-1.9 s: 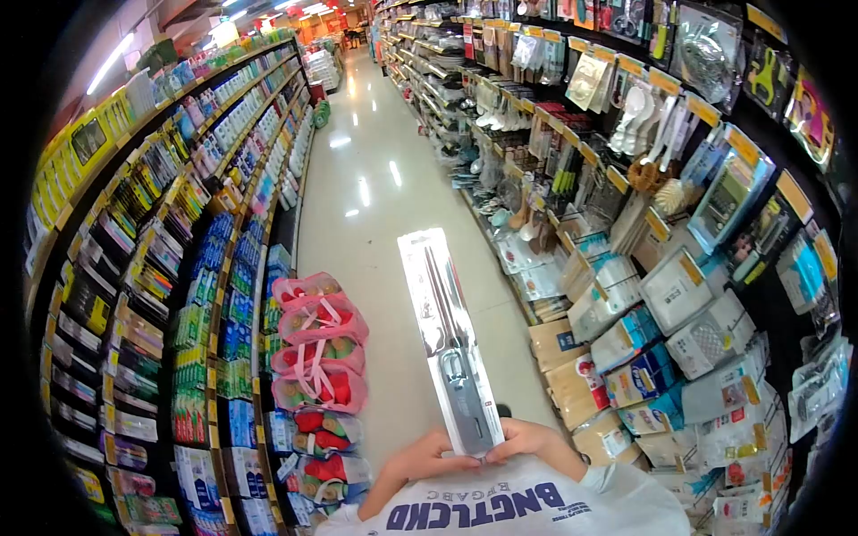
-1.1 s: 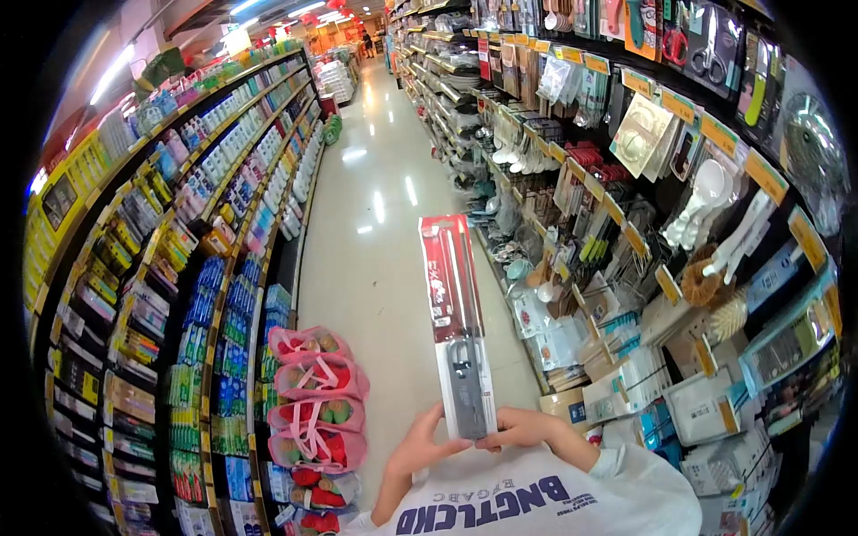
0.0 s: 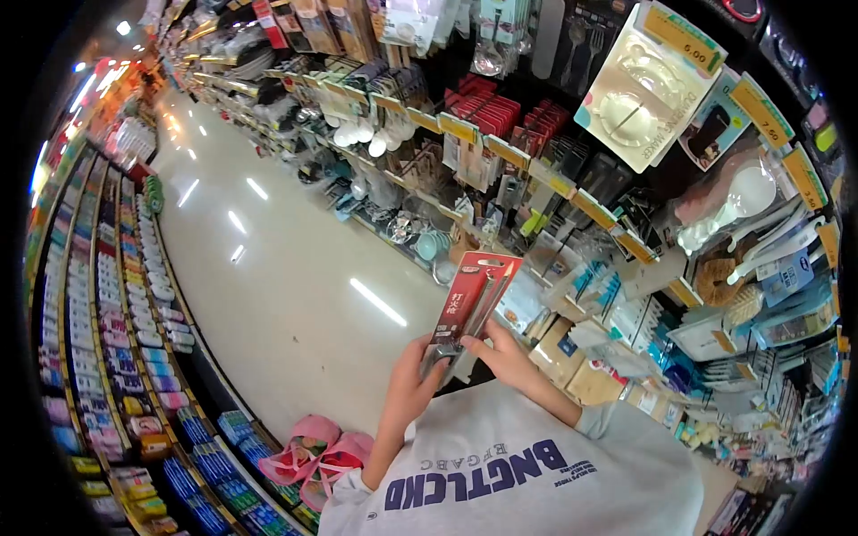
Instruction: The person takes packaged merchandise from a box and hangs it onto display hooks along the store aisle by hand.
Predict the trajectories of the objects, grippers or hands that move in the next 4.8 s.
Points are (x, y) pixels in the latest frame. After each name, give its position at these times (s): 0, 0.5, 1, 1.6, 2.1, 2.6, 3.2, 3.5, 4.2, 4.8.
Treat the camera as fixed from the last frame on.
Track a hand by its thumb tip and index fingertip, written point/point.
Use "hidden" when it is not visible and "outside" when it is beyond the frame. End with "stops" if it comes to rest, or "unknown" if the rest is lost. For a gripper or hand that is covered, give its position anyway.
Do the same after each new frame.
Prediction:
utility lighter in red and white package: (463, 322) (485, 233) (503, 198) (497, 181) hidden hidden hidden hidden hidden hidden
left hand: (445, 366)/(440, 343) (477, 263)/(466, 224) (494, 222)/(487, 189) (464, 207)/(475, 181) (459, 250)/(477, 241) (550, 366)/(552, 371) outside outside (697, 521)/(705, 515) outside
right hand: (463, 342)/(459, 323) (486, 233)/(483, 229) (501, 202)/(509, 194) (494, 180)/(505, 184) (485, 261)/(500, 268) (562, 381)/(558, 368) outside outside (704, 524)/(702, 521) outside

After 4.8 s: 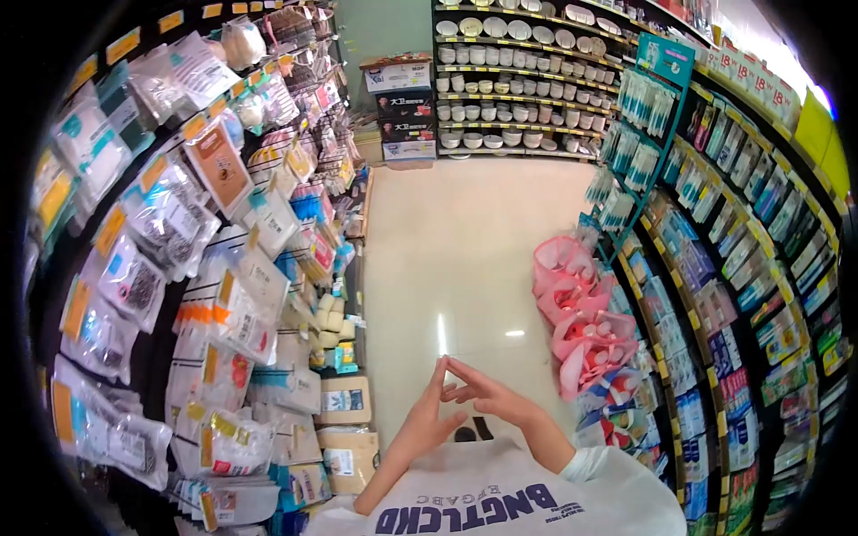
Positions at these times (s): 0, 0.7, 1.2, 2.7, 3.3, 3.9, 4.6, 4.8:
left hand: (463, 416)/(439, 360) (435, 238)/(431, 202) (393, 199)/(380, 177) (409, 94)/(408, 88) (403, 79)/(396, 85) (427, 65)/(426, 65) (397, 57)/(400, 60) (392, 60)/(395, 63)
right hand: (473, 408)/(449, 360) (436, 222)/(437, 205) (386, 175)/(387, 175) (409, 88)/(410, 89) (400, 81)/(398, 85) (433, 64)/(432, 67) (412, 58)/(410, 59) (404, 56)/(402, 58)

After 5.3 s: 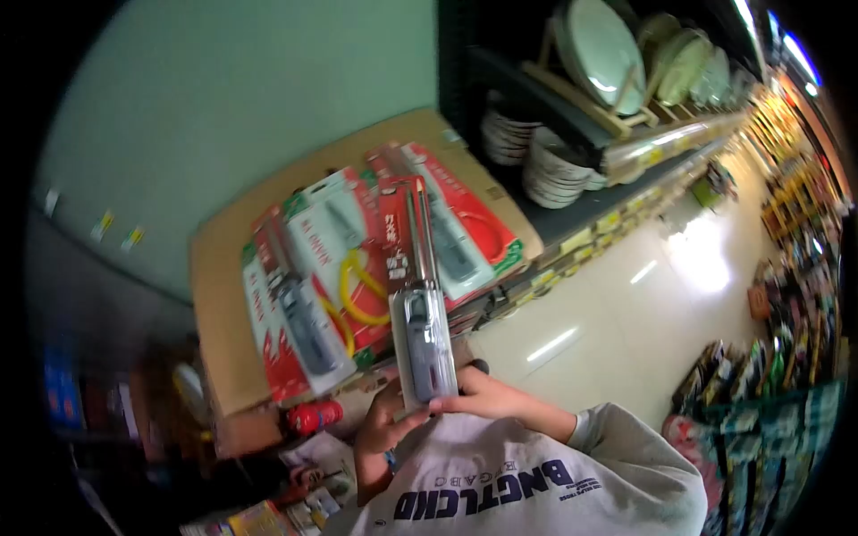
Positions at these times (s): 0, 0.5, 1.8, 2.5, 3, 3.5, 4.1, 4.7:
utility lighter in red and white package: (417, 292) (544, 326) outside hidden hidden hidden hidden hidden
left hand: (426, 414)/(429, 398) (538, 408)/(546, 396) outside outside unknown
right hand: (434, 406)/(435, 402) (553, 419)/(557, 392) outside unknown

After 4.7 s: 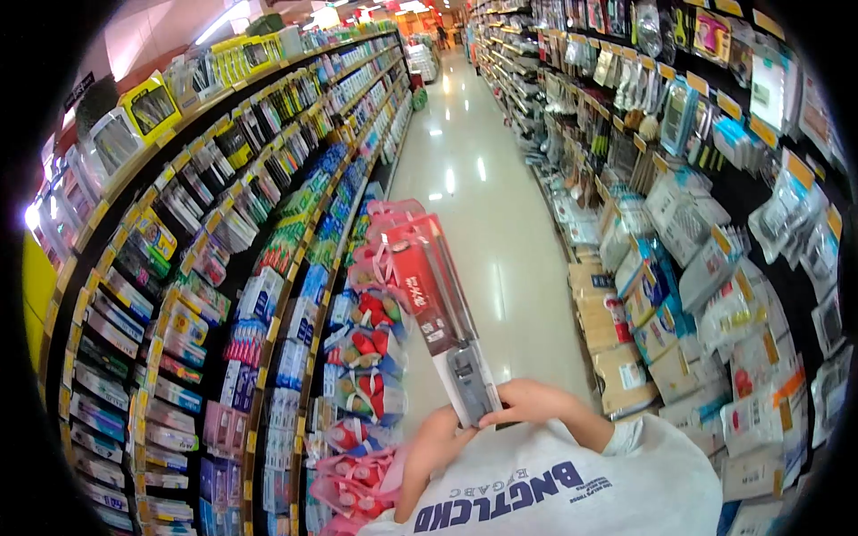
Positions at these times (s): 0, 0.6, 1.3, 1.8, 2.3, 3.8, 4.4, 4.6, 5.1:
utility lighter in red and white package: (446, 326) (528, 237) (495, 176) (519, 129) (542, 129) (580, 120) (585, 121) (590, 120) hidden
left hand: (480, 427)/(478, 412) (503, 295)/(506, 285) (470, 209)/(476, 202) (498, 155)/(498, 151) (526, 132)/(528, 132) (572, 114)/(576, 112) (571, 114)/(579, 114) (562, 125)/(572, 129) (554, 139)/(567, 148)
right hand: (483, 425)/(485, 412) (509, 298)/(510, 298) (473, 200)/(480, 205) (515, 126)/(516, 124) (539, 128)/(541, 127) (579, 114)/(583, 116) (580, 114)/(586, 122) (570, 119)/(579, 129) (560, 137)/(564, 146)

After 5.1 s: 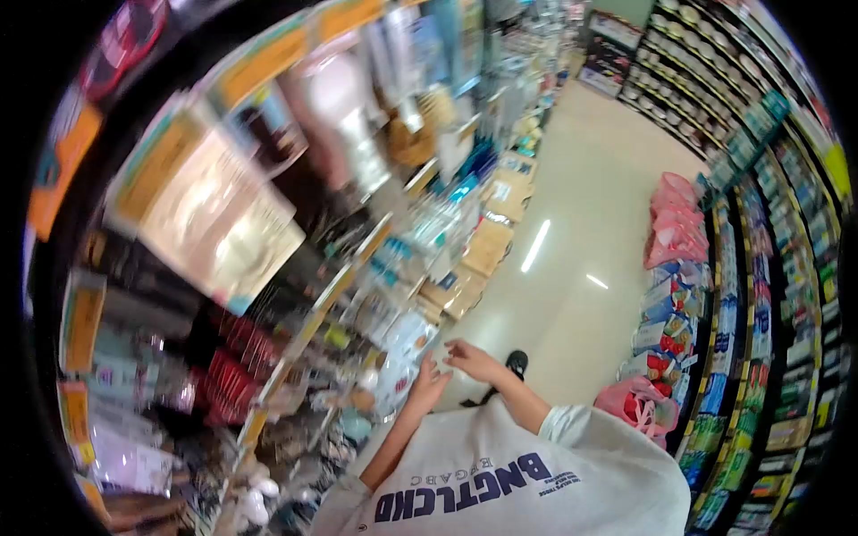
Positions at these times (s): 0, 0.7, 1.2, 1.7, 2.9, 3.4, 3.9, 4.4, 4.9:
left hand: (451, 372)/(429, 351) (656, 281)/(641, 262) (673, 212)/(667, 199) (643, 132)/(640, 129) (663, 94)/(663, 95) (635, 57)/(635, 57) (636, 53)/(635, 53) (644, 50)/(643, 51) (630, 33)/(629, 33)
right hand: (445, 360)/(447, 344) (668, 292)/(662, 289) (667, 236)/(661, 238) (647, 154)/(643, 157) (671, 114)/(668, 115) (648, 72)/(646, 73) (642, 64)/(640, 66) (649, 62)/(647, 63) (635, 44)/(633, 44)

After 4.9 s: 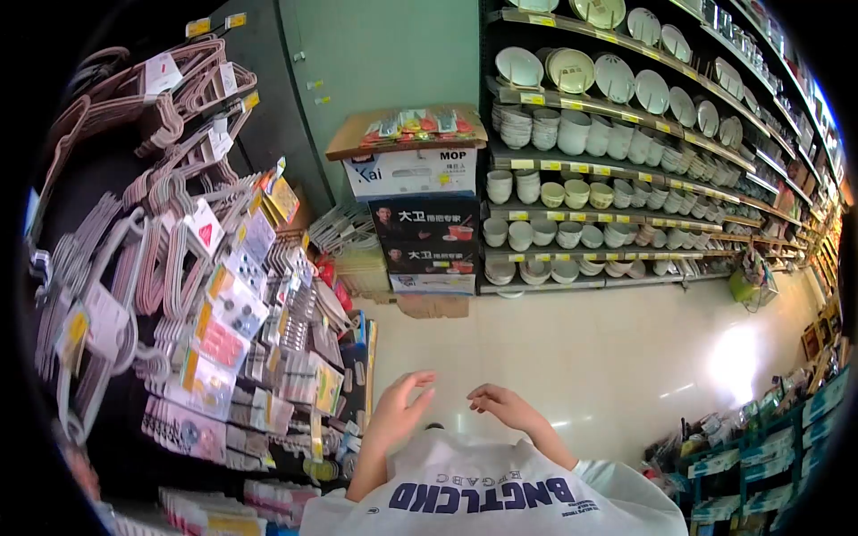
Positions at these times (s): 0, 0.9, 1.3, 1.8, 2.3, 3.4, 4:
utility lighter in red and white package: (445, 121) (445, 121) (445, 121) (445, 121) (446, 119) (386, 171) (427, 458)
left hand: (433, 393)/(432, 376) (424, 204)/(424, 199) (453, 172)/(449, 165) (444, 139)/(437, 125) (441, 132)/(437, 123) (423, 187)/(425, 188) (546, 405)/(535, 404)
right hand: (479, 400)/(471, 399) (469, 190)/(465, 194) (473, 162)/(469, 164) (454, 134)/(455, 134) (456, 126)/(454, 131) (443, 194)/(437, 198) (535, 374)/(534, 389)

